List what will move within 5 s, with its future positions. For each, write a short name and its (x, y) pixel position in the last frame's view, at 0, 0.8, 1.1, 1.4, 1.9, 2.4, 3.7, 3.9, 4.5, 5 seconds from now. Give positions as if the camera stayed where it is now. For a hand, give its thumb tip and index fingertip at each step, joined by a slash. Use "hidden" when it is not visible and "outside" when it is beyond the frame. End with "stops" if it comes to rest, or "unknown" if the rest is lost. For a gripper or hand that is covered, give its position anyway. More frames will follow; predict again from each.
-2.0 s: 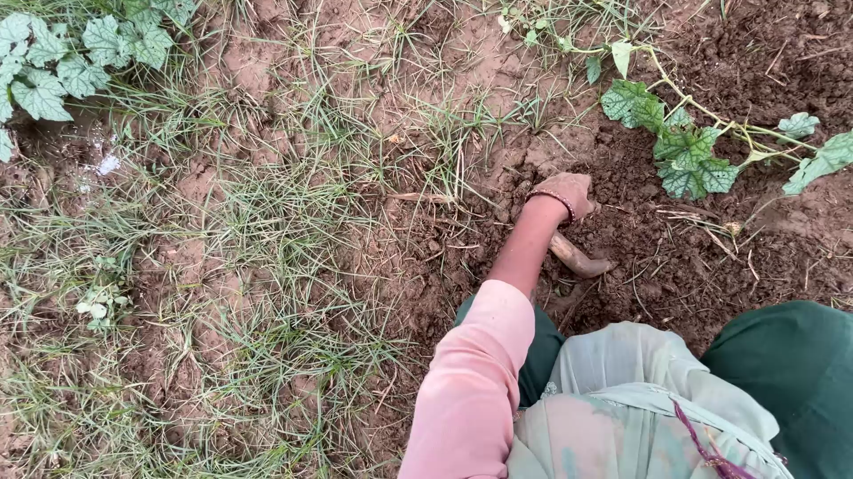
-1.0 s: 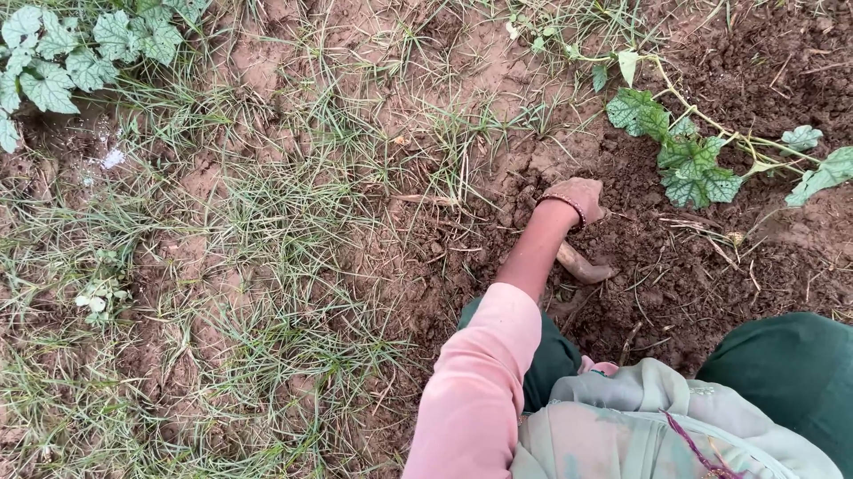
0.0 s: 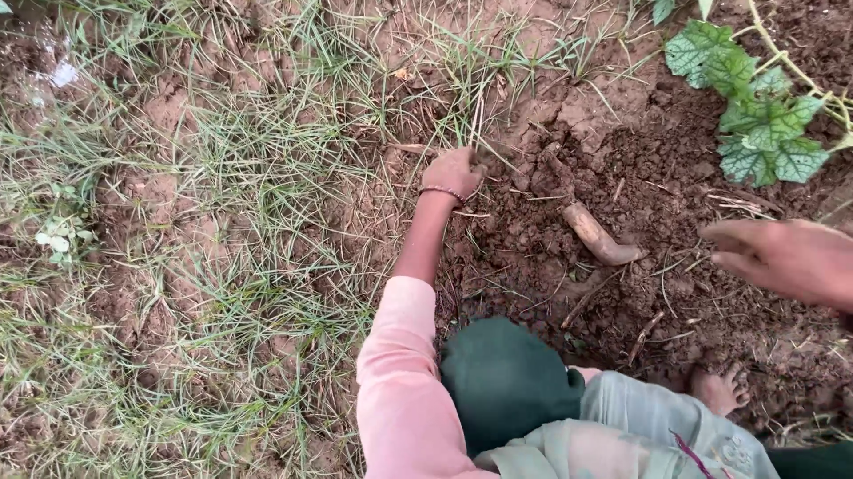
wooden-handled weeding tool: (582, 222) (619, 219) (622, 218) (626, 219) (626, 221) (627, 218) (628, 223) (627, 222) (621, 215) (619, 218)
bunch of grass weeds: (469, 73) (469, 73) (462, 78) (461, 77) (462, 84) (369, 95) (475, 76) (477, 78) (420, 87) (399, 85)
left hand: (484, 169)/(473, 164) (444, 117)/(434, 101) (438, 113)/(444, 98) (439, 103)/(443, 89) (438, 119)/(439, 104) (403, 114)/(401, 100) (468, 106)/(465, 106) (469, 108)/(469, 114) (402, 127)/(398, 109) (403, 104)/(400, 97)
right hand: (680, 251)/(674, 223) (613, 242)/(640, 217) (616, 246)/(640, 220) (620, 245)/(641, 223) (620, 247)/(641, 225) (621, 244)/(642, 223) (621, 246)/(645, 224) (620, 245)/(643, 223) (614, 240)/(638, 216) (612, 242)/(636, 217)

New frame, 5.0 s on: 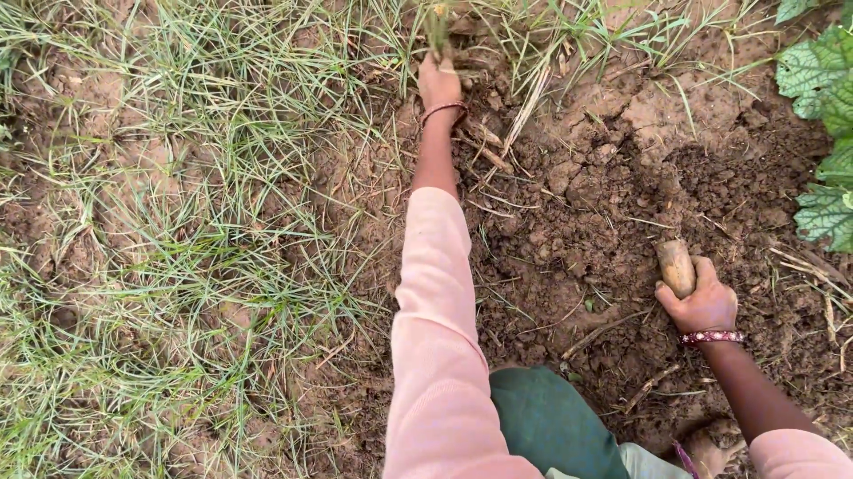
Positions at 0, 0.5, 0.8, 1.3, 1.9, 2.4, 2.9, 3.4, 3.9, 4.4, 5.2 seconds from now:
wooden-handled weeding tool: (676, 261) (675, 261) (675, 259) (673, 263) (671, 261) (718, 227) (691, 225) (707, 221) (706, 216) (707, 225) (715, 219)
bunch of grass weeds: (437, 33) (433, 42) (532, 40) (547, 31) (536, 28) (654, 131) (617, 94) (658, 154) (623, 95) (611, 71) (658, 130)
left hand: (447, 59)/(444, 50) (447, 68)/(451, 78) (494, 62)/(492, 45) (505, 40)/(506, 33) (505, 52)/(500, 57) (625, 97)/(625, 93) (597, 50)/(591, 50) (624, 134)/(631, 128) (599, 54)/(600, 40) (573, 36)/(568, 37) (634, 118)/(619, 114)
right hand: (657, 284)/(691, 262) (660, 284)/(690, 262) (659, 282)/(690, 260) (657, 285)/(688, 265) (655, 284)/(687, 261) (692, 258)/(723, 248) (669, 252)/(706, 243) (682, 247)/(722, 231) (683, 243)/(721, 233) (686, 248)/(723, 236) (691, 245)/(728, 233)

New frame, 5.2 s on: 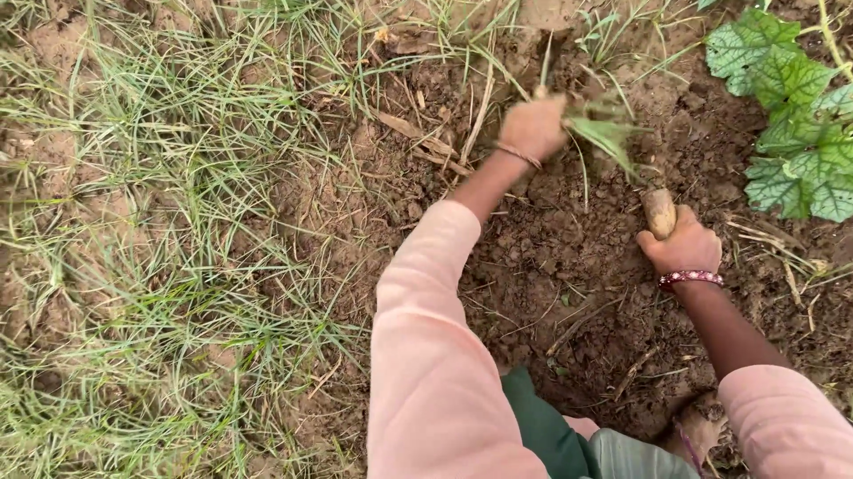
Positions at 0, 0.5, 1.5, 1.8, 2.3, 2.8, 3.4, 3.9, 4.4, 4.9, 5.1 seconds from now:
bunch of grass weeds: (592, 130) (525, 81) (519, 98) (508, 122) (510, 70) (488, 69) (487, 73) (586, 164) (643, 116) (664, 92) (657, 74)
left hand: (567, 122)/(553, 119) (491, 53)/(486, 44) (484, 76)/(478, 77) (476, 83)/(478, 62) (463, 42)/(452, 30) (449, 40)/(438, 45) (446, 72)/(440, 68) (579, 125)/(580, 122) (612, 70)/(636, 45) (617, 66)/(608, 71) (610, 63)/(603, 62)

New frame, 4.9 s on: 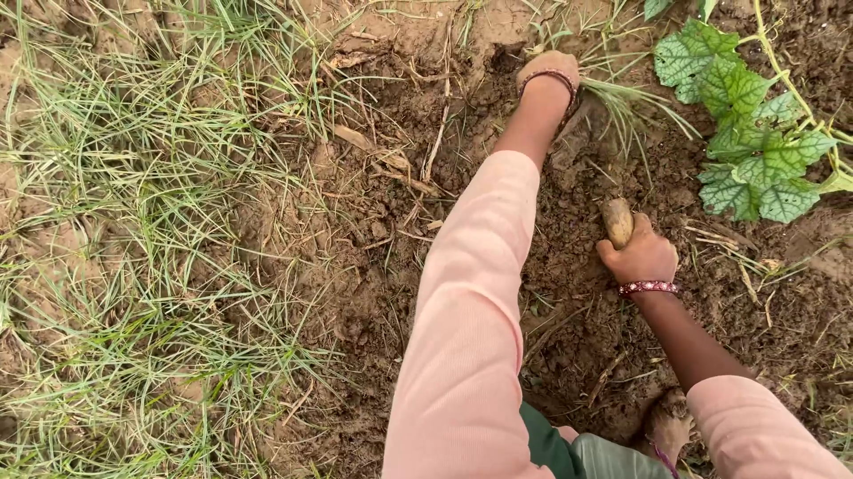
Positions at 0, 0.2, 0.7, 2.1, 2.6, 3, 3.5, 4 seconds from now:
wooden-handled weeding tool: (617, 218) (616, 217) (615, 209) (613, 192) stops
bunch of grass weeds: (613, 97) (605, 79) (582, 148) (428, 169) (376, 157) (374, 167) stops
left hand: (567, 72)/(560, 76) (560, 69)/(554, 67) (539, 134)/(534, 129) (390, 163)/(389, 147) (341, 152)/(328, 139) (366, 126)/(343, 98) (336, 103)/(321, 60) (366, 95)/(348, 74)
right hand: (602, 242)/(638, 221) (600, 241)/(635, 222) (600, 236)/(635, 216) (597, 221)/(633, 205) stops

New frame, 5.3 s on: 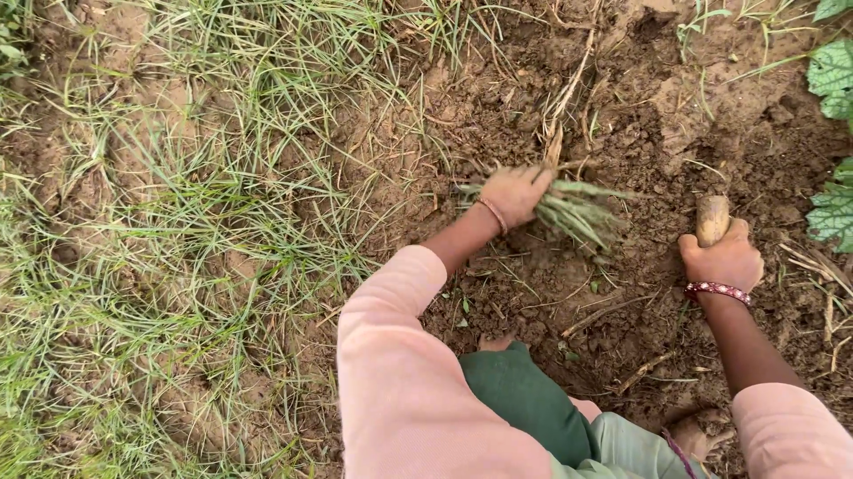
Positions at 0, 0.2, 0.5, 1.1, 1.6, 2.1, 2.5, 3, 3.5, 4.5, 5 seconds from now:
bunch of grass weeds: (566, 206) (604, 134) (606, 110) (605, 187) (574, 244) (469, 144) (526, 87) (539, 104) outside (657, 138) (587, 10)
left hand: (547, 199)/(553, 178) (570, 133)/(576, 113) (572, 106)/(565, 95) (587, 196)/(570, 169) (534, 218)/(564, 198) (435, 151)/(444, 121) (493, 81)/(516, 50) (514, 88)/(508, 70) (519, 15)/(512, 7) (597, 152)/(601, 140) (559, 17)/(547, 8)

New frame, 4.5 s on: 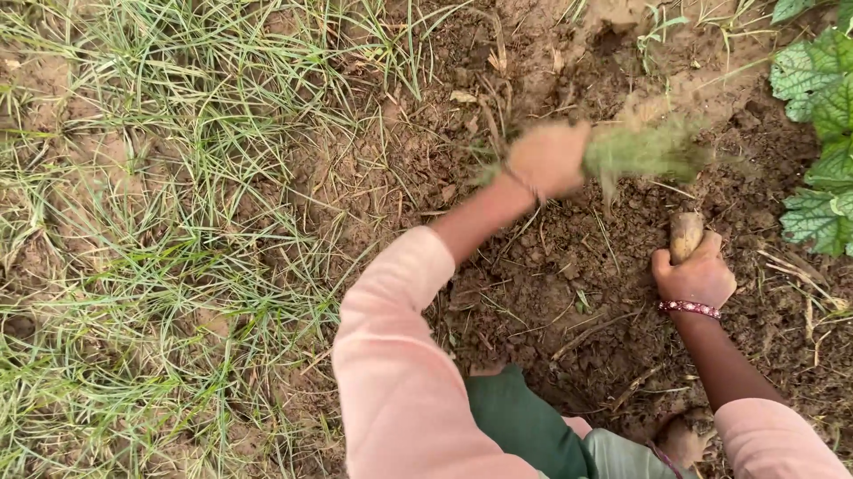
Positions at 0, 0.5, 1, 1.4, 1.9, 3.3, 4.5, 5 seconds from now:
wooden-handled weeding tool: (686, 232) (691, 229) (690, 232) (692, 230) (689, 226) (688, 223) (662, 216) (674, 220)
bunch of grass weeds: (624, 152) (540, 22) (576, 54) (647, 113) (633, 149) (440, 189) hidden hidden
left hand: (565, 168)/(568, 154) (512, 28)/(499, 19) (561, 90)/(557, 79) (608, 113)/(599, 77) (607, 174)/(608, 141) (431, 218)/(411, 184) outside (404, 108)/(375, 105)
right hand: (666, 247)/(705, 242) (671, 250)/(711, 245) (670, 251)/(711, 244) (672, 250)/(714, 242) (667, 246)/(710, 238) (667, 244)/(708, 237) (652, 240)/(679, 238) (650, 243)/(691, 236)

